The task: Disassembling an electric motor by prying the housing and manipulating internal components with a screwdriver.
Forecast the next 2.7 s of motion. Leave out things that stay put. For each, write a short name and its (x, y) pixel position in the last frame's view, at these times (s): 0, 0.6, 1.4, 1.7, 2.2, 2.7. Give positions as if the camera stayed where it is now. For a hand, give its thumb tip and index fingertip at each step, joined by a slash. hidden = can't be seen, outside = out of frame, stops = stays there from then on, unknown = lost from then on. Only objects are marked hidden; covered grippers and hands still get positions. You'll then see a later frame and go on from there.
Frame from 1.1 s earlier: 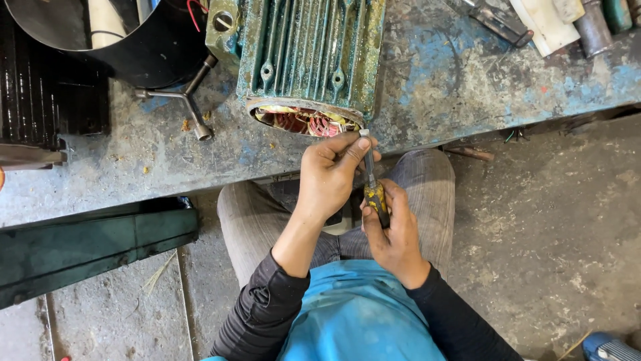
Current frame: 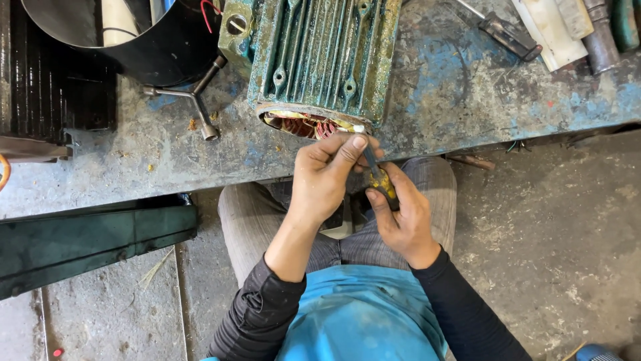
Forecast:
screwdriver with yellow and black handle: (378, 176) (375, 173) (387, 183) (390, 179) (378, 187) (368, 191)
left hand: (370, 137)/(379, 143) (360, 134)/(378, 144) (377, 146)/(390, 158) (385, 143)/(394, 150) (374, 147)/(380, 155) (365, 149)/(371, 162)
right hand: (370, 191)/(380, 167) (370, 185)/(380, 163) (380, 194)/(390, 173) (381, 192)/(392, 170) (370, 197)/(374, 177) (363, 204)/(365, 182)

